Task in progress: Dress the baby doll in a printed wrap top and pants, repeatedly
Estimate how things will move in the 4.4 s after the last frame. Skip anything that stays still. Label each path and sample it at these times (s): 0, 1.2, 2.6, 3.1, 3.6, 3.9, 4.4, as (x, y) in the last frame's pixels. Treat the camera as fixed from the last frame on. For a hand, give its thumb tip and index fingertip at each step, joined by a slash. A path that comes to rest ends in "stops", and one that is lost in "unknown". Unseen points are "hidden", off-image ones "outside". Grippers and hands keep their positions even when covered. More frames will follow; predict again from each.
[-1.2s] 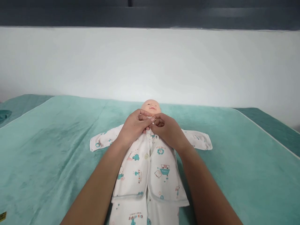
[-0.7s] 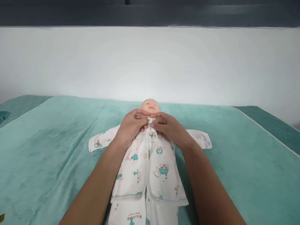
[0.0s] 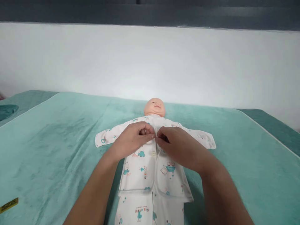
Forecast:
left hand: (155, 134)/(153, 138) (158, 134)/(155, 135) (152, 144)/(152, 148) (156, 163)/(150, 164) (155, 158)/(151, 160) (159, 154)/(156, 157) (158, 154)/(155, 155)
right hand: (161, 138)/(169, 147) (159, 136)/(159, 136) (152, 146)/(167, 151) (164, 160)/(173, 167) (158, 154)/(170, 165) (160, 158)/(167, 167) (160, 152)/(164, 165)

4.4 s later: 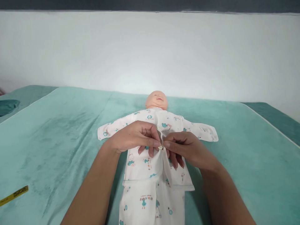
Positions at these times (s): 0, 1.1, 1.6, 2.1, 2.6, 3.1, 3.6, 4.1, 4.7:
baby doll: (157, 100) (157, 100) (157, 100) (157, 100) (157, 100) (157, 100) (157, 100) (157, 100) (163, 106)
white baby pants with teal print: (152, 205) (152, 205) (152, 205) (152, 205) (152, 205) (152, 205) (152, 205) (152, 205) (151, 212)
left hand: (162, 145)/(159, 146) (154, 150)/(158, 140) (160, 149)/(161, 141) (163, 145)/(163, 143) (155, 125)/(162, 125) (125, 149)/(131, 141) (105, 133)/(104, 123) (94, 138)/(100, 125) (134, 167)/(135, 150)
right hand: (164, 143)/(168, 156) (162, 150)/(166, 147) (163, 150)/(165, 146) (163, 152)/(164, 149) (165, 162)/(161, 162) (180, 213)/(178, 215) (212, 136)/(214, 133) (223, 139)/(225, 136) (191, 159)/(185, 145)

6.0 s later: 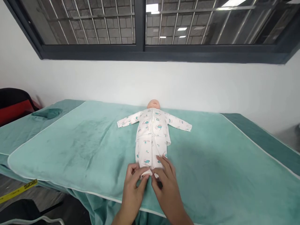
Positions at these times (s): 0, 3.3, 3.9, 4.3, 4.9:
bundle of cream baby clothes: hidden outside (68, 215) (110, 196) (139, 157)
right hand: (157, 176)/(152, 176) (173, 161)/(173, 156) (175, 161)/(172, 158) (173, 178)/(169, 169) (136, 165)/(142, 136)

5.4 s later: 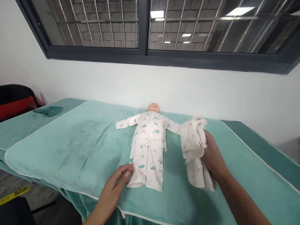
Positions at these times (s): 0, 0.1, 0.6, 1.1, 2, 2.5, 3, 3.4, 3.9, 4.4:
bundle of cream baby clothes: (196, 152) (198, 160) (191, 141) stops
left hand: (129, 172)/(134, 167) (128, 167)/(133, 165) (146, 116)/(149, 114) (148, 115)/(153, 113) (148, 114)/(153, 112) (151, 118)/(154, 117) (150, 118)/(152, 118) (149, 118)/(154, 118) (150, 122)/(152, 120) (153, 124)/(152, 124)
right hand: (191, 144)/(195, 130) (197, 150)/(198, 139) (158, 120)/(160, 119) (152, 114)/(155, 116) (157, 112)/(157, 113) (158, 117)/(159, 118) (153, 121)/(154, 121) (154, 119)/(155, 120) (156, 118)/(157, 120) (152, 127)/(158, 129)

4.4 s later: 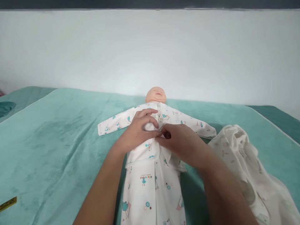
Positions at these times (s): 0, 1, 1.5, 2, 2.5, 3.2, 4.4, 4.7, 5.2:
baby doll: (156, 95) (156, 95) (156, 95) (156, 95) (156, 95) (156, 95) (156, 95) (157, 96) (172, 97)
white baby top with teal print: (155, 136) (158, 136) (156, 135) (159, 132) (157, 128) (155, 130) (158, 126) (158, 126) (137, 134)
left hand: (161, 133)/(159, 131) (159, 130)/(161, 133) (158, 130)/(158, 132) (158, 125)/(154, 116) (132, 114)/(132, 115) (122, 116)/(128, 108) (125, 113)/(127, 117) (123, 112)/(127, 113) (122, 117)/(126, 105)
right hand: (160, 138)/(170, 143) (164, 133)/(164, 136) (161, 127)/(162, 132) (178, 115)/(180, 120) (200, 128)/(198, 130) (199, 132)/(203, 123) (132, 116)/(132, 120) (130, 116)/(130, 117) (140, 109)/(142, 109)

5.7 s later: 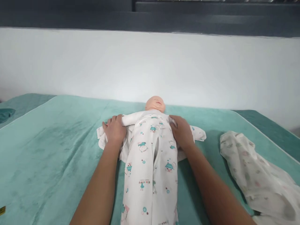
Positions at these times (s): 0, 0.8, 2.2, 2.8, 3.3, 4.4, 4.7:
baby doll: (155, 104) (156, 104) (144, 104) stops
white baby top with teal print: (152, 134) (155, 133) (159, 141) stops
white baby pants with teal print: (151, 172) (151, 172) (147, 179) (148, 192) (147, 199) (147, 218) (148, 215)
left hand: (121, 126)/(123, 116) (176, 128)/(174, 124) (152, 119)/(149, 114) (145, 132)/(136, 138) (137, 181)/(129, 159) outside/(122, 209) outside/(134, 212)
right hand: (171, 121)/(167, 116) (181, 121)/(180, 116) (161, 122)/(159, 116) (160, 131)/(167, 135) (163, 159)/(170, 158) outside/(170, 210) outside/(162, 217)

